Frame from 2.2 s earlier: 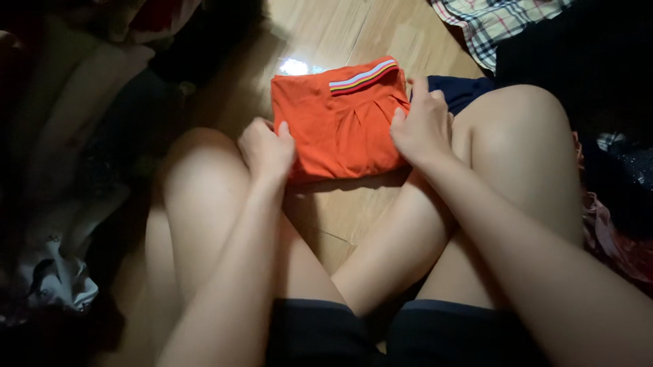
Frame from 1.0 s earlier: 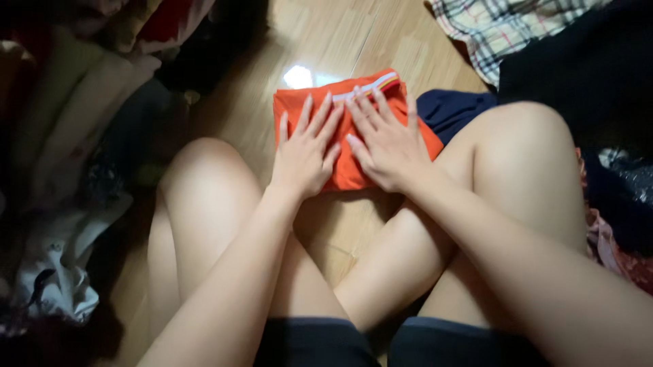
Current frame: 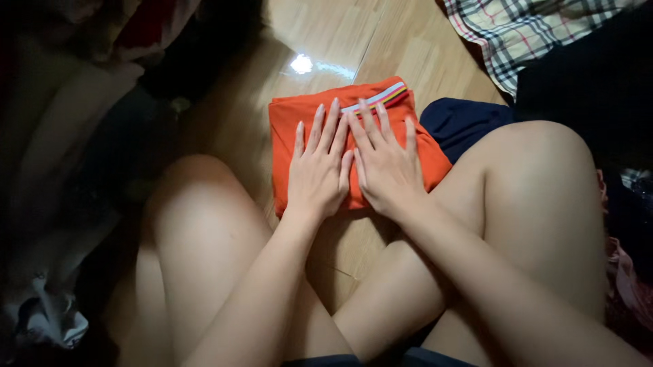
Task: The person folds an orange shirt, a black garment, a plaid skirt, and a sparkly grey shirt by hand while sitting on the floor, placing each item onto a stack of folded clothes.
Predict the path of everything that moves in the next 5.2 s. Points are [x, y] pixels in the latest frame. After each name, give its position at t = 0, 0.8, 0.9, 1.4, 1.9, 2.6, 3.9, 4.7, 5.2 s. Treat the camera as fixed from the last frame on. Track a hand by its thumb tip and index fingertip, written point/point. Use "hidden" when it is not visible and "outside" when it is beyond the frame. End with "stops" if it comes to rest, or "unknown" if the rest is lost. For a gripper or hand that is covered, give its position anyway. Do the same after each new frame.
orange shirt with striped trim: [350, 149] [340, 147] [340, 147] [290, 89] outside outside stops
black buttoned garment: [597, 87] [597, 87] [597, 87] [597, 87] [597, 87] [597, 87] [396, 72] [357, 131] [374, 112]
left hand: [353, 149]/[347, 111] [346, 161]/[328, 199] [345, 145]/[332, 186] [253, 91]/[293, 83] outside [80, 86]/[89, 94] outside [271, 147]/[260, 124] [183, 73]/[178, 94]
right hand: [358, 149]/[354, 107] [385, 148]/[411, 128] [386, 150]/[409, 129] [326, 99]/[343, 100] outside [50, 134]/outside [574, 87]/[565, 45] [388, 182]/[388, 141] [570, 72]/[579, 38]

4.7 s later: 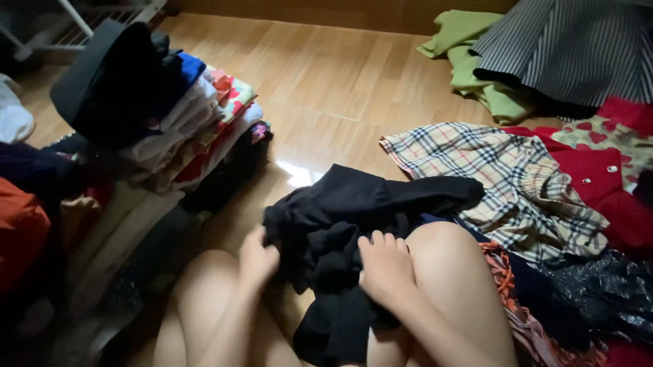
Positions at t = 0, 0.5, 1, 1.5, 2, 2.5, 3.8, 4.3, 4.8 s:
black buttoned garment: [342, 229] [351, 215] [380, 215] [350, 244] [482, 195] [402, 201] [358, 236] [363, 245] [366, 223]
left hand: [273, 244]/[266, 226] [216, 195]/[209, 207] [334, 221]/[347, 204] [374, 232]/[362, 207] [388, 218]/[406, 181] [298, 160]/[323, 138] [334, 213]/[331, 200] [453, 230]/[435, 212] [301, 198]/[307, 180]
right hand: [362, 268]/[360, 237] [471, 188]/[471, 168] [309, 261]/[336, 165] [391, 234]/[370, 212] outside outside [479, 209]/[494, 168] [478, 227]/[468, 206] [530, 207]/[524, 183]

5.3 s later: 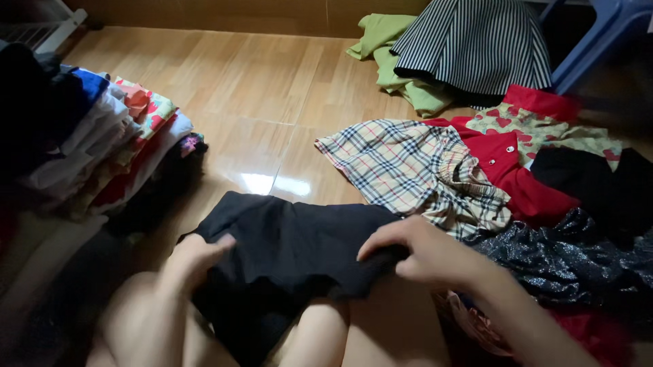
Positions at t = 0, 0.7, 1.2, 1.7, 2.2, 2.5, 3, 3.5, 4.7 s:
black buttoned garment: [286, 255] [300, 255] [299, 256] [276, 245] [273, 274] [276, 277] [284, 265] [279, 268] [274, 187]
left hand: [243, 244]/[203, 248] [266, 233]/[213, 239] [214, 198]/[213, 214] [232, 164]/[222, 153] [287, 187]/[292, 174] [292, 215]/[301, 216] [290, 199]/[300, 203] [301, 221]/[306, 211] [238, 100]/[238, 86]
right hand: [405, 265]/[357, 254] [422, 284]/[381, 264] [419, 286]/[382, 259] [383, 239]/[346, 220] [287, 218]/[289, 216] [293, 234]/[295, 222] [306, 200]/[300, 191] [298, 238]/[290, 208] [328, 148]/[330, 140]

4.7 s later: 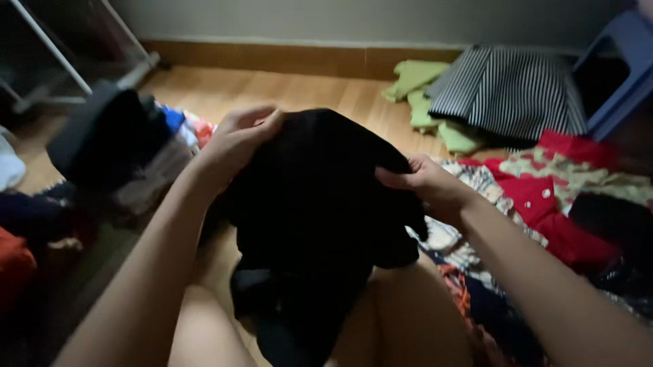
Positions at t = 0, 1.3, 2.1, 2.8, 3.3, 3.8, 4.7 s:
black buttoned garment: [318, 214] [350, 109] [335, 11] [337, 216] [325, 199] [324, 202] [333, 206]
left hand: [295, 138]/[295, 127] outside outside [301, 333]/[315, 302] [321, 335]/[326, 315] [305, 270]/[298, 239] [283, 239]/[286, 246]
right hand: [368, 182]/[370, 175] [515, 43]/[505, 45] [469, 41]/[440, 14] [406, 233]/[391, 214] [303, 289]/[294, 258] [340, 284]/[341, 280] [363, 238]/[363, 214]

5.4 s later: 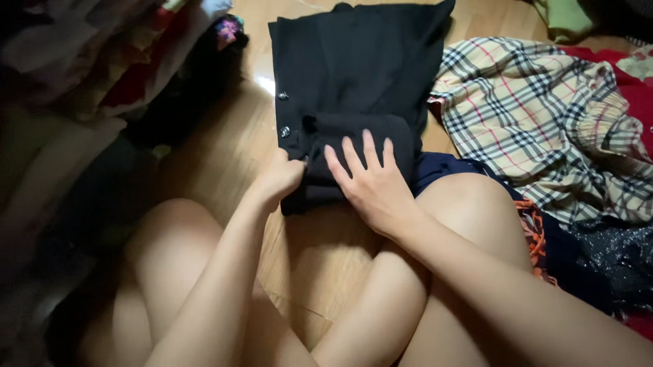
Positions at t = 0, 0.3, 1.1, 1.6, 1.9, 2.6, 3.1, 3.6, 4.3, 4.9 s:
black buttoned garment: [357, 102] [350, 122] [336, 119] [326, 159] [331, 126] [336, 119] [337, 113] [320, 48] [290, 19] outside
left hand: [325, 159]/[305, 152] [292, 231]/[271, 134] [302, 134]/[273, 149] [289, 201]/[269, 130] [278, 108]/[259, 115] [273, 130]/[256, 154] [343, 174]/[350, 109] [303, 56]/[314, 31] [317, 47]/[342, 35] [290, 24]/[328, 21]
right hand: [358, 199]/[328, 150] [353, 197]/[329, 170] [340, 204]/[317, 151] [352, 156]/[330, 144] [359, 80]/[373, 91] [365, 137]/[374, 98] [377, 136]/[398, 122] [383, 142]/[411, 116] [379, 147]/[404, 116] [379, 135]/[405, 113]

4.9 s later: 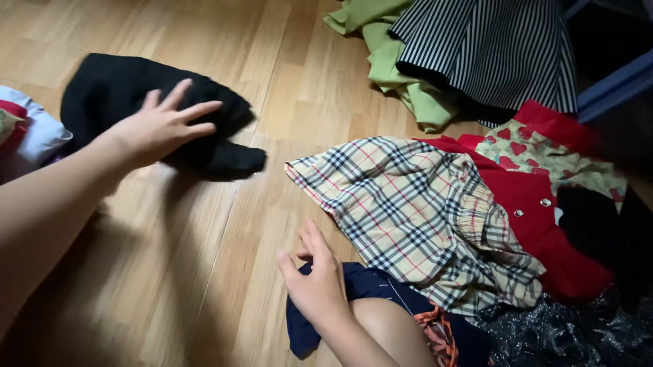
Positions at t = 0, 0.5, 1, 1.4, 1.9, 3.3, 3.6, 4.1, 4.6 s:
black buttoned garment: [158, 112] [147, 126] stops
beige plaid skirt: [423, 216] [423, 216] [423, 203] [652, 360] outside outside outside outside outside
left hand: [170, 131]/[214, 124] [216, 166]/[198, 138] [418, 229]/[403, 236] [538, 252]/[514, 209] outside outside/[381, 355] [261, 326]/[194, 272] [164, 303]/[122, 296] [250, 215]/[206, 167]
right hand: [282, 254]/[308, 218] [365, 227]/[377, 204] [437, 241]/[437, 230] [638, 353]/[609, 337] outside outside outside outside outside

